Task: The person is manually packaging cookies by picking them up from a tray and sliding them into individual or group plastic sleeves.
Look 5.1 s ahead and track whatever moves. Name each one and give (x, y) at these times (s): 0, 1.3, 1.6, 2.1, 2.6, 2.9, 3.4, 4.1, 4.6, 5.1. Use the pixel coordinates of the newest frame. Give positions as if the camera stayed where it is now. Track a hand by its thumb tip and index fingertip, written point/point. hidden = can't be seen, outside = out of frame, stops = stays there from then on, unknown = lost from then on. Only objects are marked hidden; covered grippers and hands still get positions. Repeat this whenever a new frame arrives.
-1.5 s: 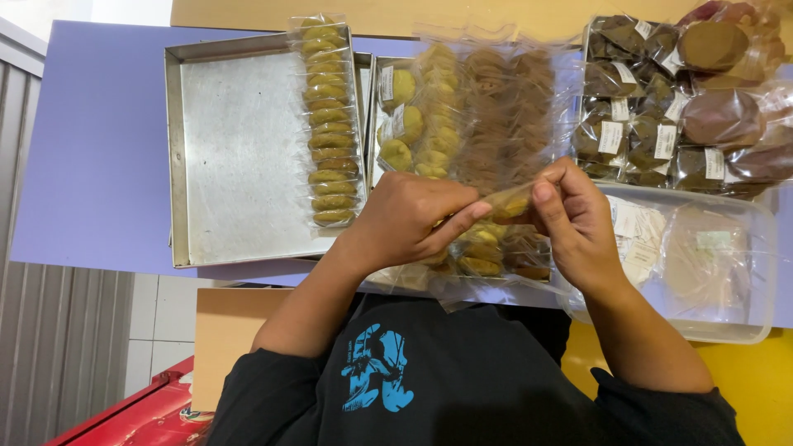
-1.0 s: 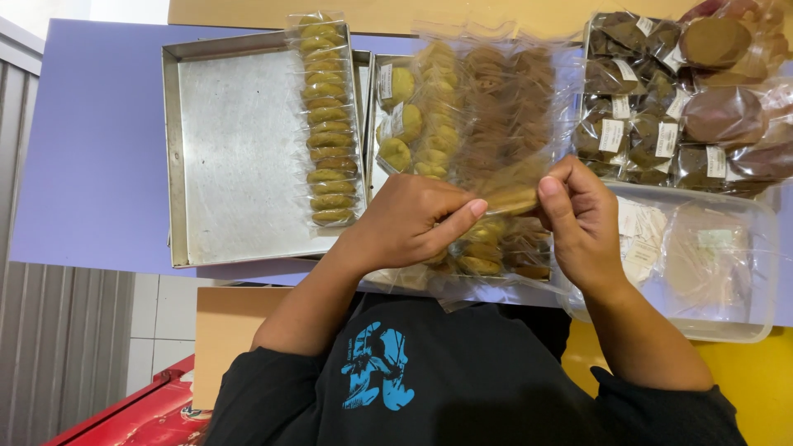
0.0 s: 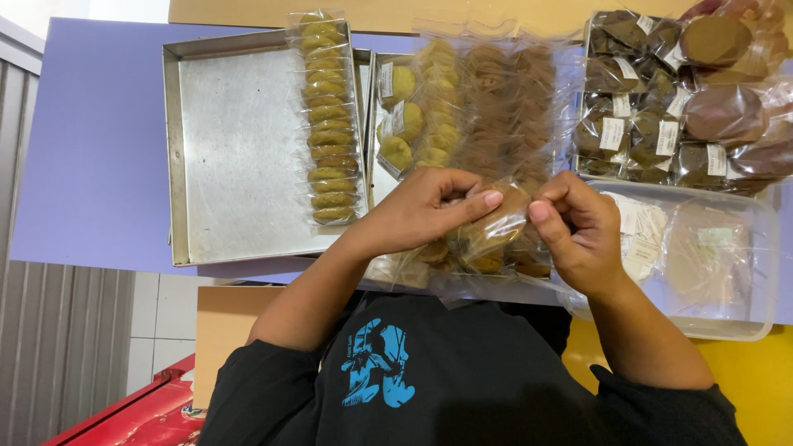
left hand: (498, 199)/(462, 222) (506, 208)/(481, 224) (506, 208)/(475, 221) (505, 207)/(472, 219) (507, 204)/(475, 218) (508, 201)/(478, 217) (514, 201)/(476, 217) (518, 211)/(477, 218) (508, 209)/(477, 218) (511, 205)/(476, 217)
right hand: (532, 203)/(534, 220) (534, 191)/(537, 199) (520, 192)/(529, 201) (522, 186)/(529, 199) (522, 184)/(530, 196) (522, 181)/(530, 195) (518, 185)/(529, 199) (517, 188)/(530, 203) stops

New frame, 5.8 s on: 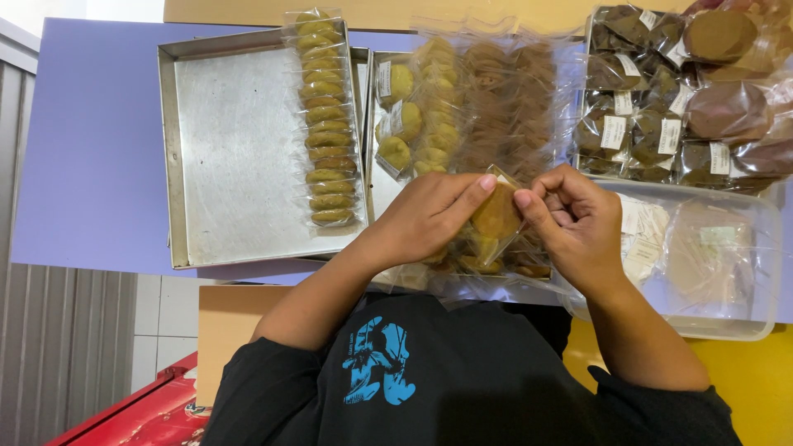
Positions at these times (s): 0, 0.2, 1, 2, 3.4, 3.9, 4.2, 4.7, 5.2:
golden cookie in clear plastic sleeve: (496, 211) (494, 211) (492, 224) (521, 196) (516, 192) (512, 194) (490, 170) (463, 171) (429, 160)
left hand: (491, 175)/(468, 222) (489, 176)/(466, 220) (492, 190)/(489, 231) (496, 202)/(468, 207) (497, 206)/(473, 208) (490, 198)/(499, 190) (481, 192)/(461, 197) (458, 191)/(440, 196) (425, 175)/(411, 188)
right hand: (515, 195)/(527, 208) (509, 194)/(520, 209) (521, 234)/(521, 213) (559, 175)/(551, 186) (560, 173)/(546, 191) (556, 173)/(549, 179) (583, 181)/(570, 179) (636, 195)/(638, 200) (736, 227)/(734, 220)

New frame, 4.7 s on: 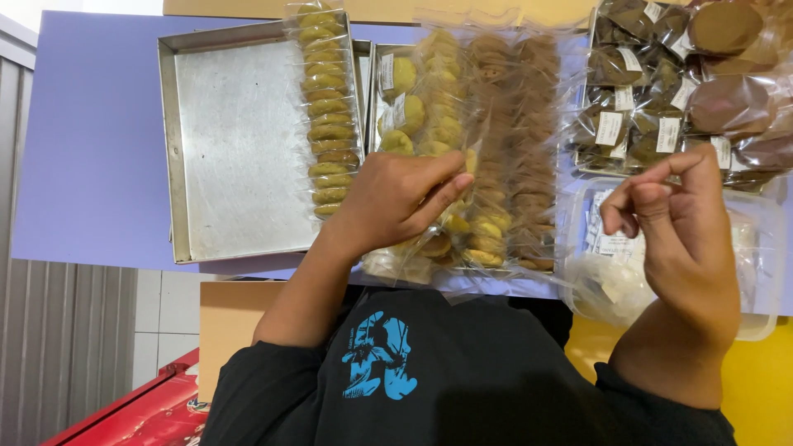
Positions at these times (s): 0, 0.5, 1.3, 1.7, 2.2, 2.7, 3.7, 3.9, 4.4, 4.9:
golden cookie in clear plastic sleeve: (470, 161) (435, 151) (442, 151) (443, 151) (442, 152) (442, 153) (435, 151) (434, 149) stops
left hand: (465, 181)/(446, 188) (431, 165)/(417, 179) (434, 163)/(420, 177) (435, 166)/(420, 179) (436, 166)/(420, 179) (435, 165)/(418, 180) (429, 167)/(417, 180) stops
right hand: (645, 185)/(646, 190) (741, 220)/(739, 213) (721, 243)/(724, 229) (742, 230)/(757, 220) (753, 237)/(770, 219) (740, 225)/(754, 209) (718, 248)/(718, 243) (725, 242)/(727, 240) (719, 244)/(722, 242) (757, 233)/(768, 224)

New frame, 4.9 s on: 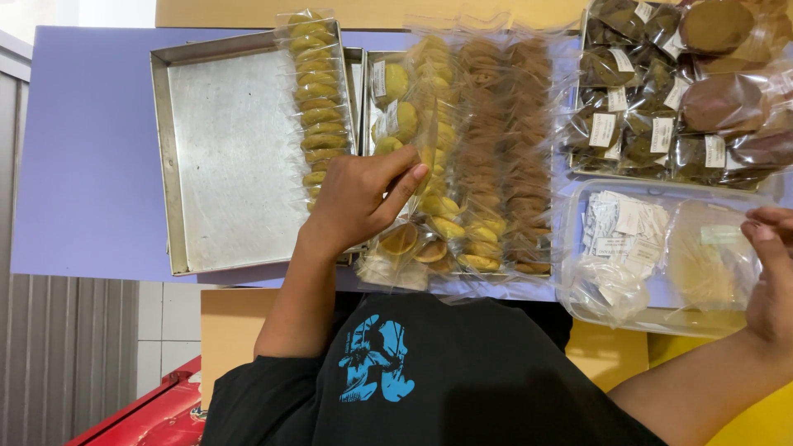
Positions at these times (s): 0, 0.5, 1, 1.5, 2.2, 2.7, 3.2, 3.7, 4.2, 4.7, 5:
right hand: (755, 231)/(766, 221) (713, 248)/(713, 232) (748, 224)/(728, 246) (750, 225)/(727, 256) (731, 241)/(714, 227) outside/(786, 181) (720, 241)/(708, 231) (726, 224)/(727, 215) (716, 246)/(708, 233) (670, 243)/(666, 216) (699, 195)/(713, 175)

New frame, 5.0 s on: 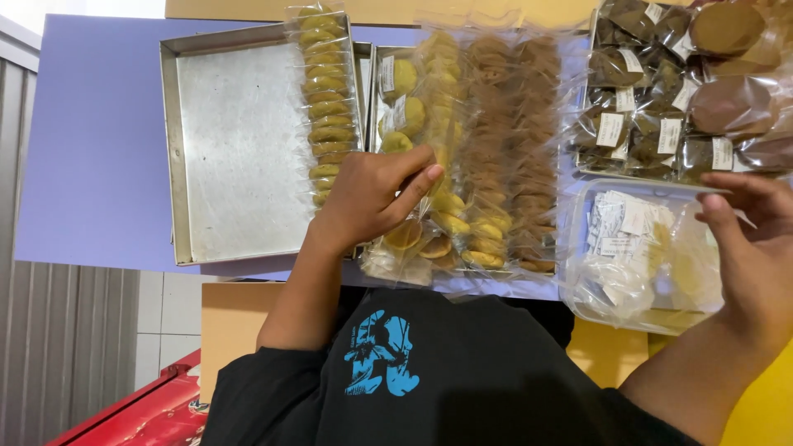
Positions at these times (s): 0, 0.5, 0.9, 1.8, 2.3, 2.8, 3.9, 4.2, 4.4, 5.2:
golden cookie in clear plastic sleeve: (440, 157) (481, 183) (492, 149) (494, 151) (497, 151) (484, 169) (490, 178) (483, 176) (481, 178) (493, 191)
left hand: (436, 172)/(421, 181) (475, 172)/(486, 174) (467, 162)/(446, 166) (474, 190)/(444, 189) (462, 167)/(435, 186) (488, 170)/(472, 201) (482, 168)/(453, 203) (504, 183)/(449, 205) (506, 189)/(459, 206) (488, 198)/(461, 208)
right hand: (707, 195)/(721, 176) (515, 159)/(492, 147) (527, 135)/(530, 139) (529, 148)/(524, 157) (532, 145)/(533, 164) (519, 161)/(519, 172) (509, 162)/(520, 171) (502, 165)/(516, 173) (500, 166)/(514, 174) (510, 164)/(507, 161)

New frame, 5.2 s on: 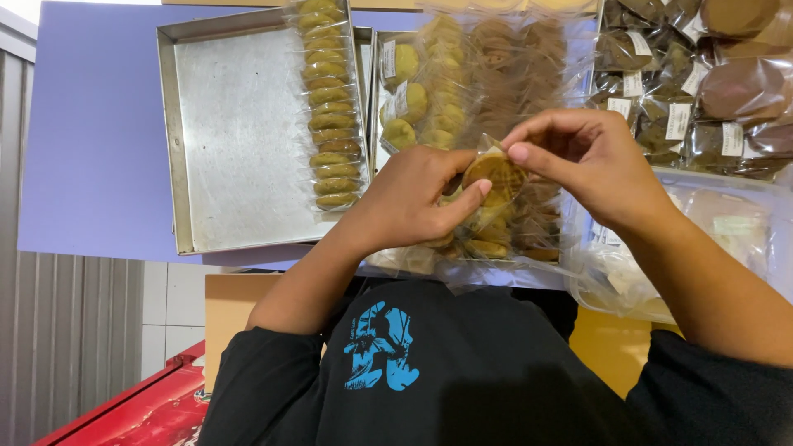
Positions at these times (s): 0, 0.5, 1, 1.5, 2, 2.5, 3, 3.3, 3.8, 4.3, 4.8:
golden cookie in clear plastic sleeve: (492, 180) (482, 131) (495, 152) (490, 163) (483, 194) (295, 198) (335, 212) (341, 210) (345, 215) stops
left hand: (487, 187)/(460, 197) (475, 137)/(459, 171) (483, 154)/(446, 185) (475, 168)/(481, 187) (494, 223)/(469, 188) (297, 212)/(297, 196) (336, 227)/(312, 217) (340, 225)/(304, 212) (357, 216)/(295, 144) (296, 110)/(274, 73) (284, 63)/(275, 36)
right hand: (510, 152)/(507, 149) (499, 153)/(492, 140) (478, 211)/(461, 208) (494, 192)/(472, 185) (484, 202)/(497, 188) (600, 177)/(641, 144) (613, 191)/(668, 154) (607, 191)/(660, 157) (606, 193)/(657, 157) (600, 192)/(652, 155) (601, 195)/(649, 159)

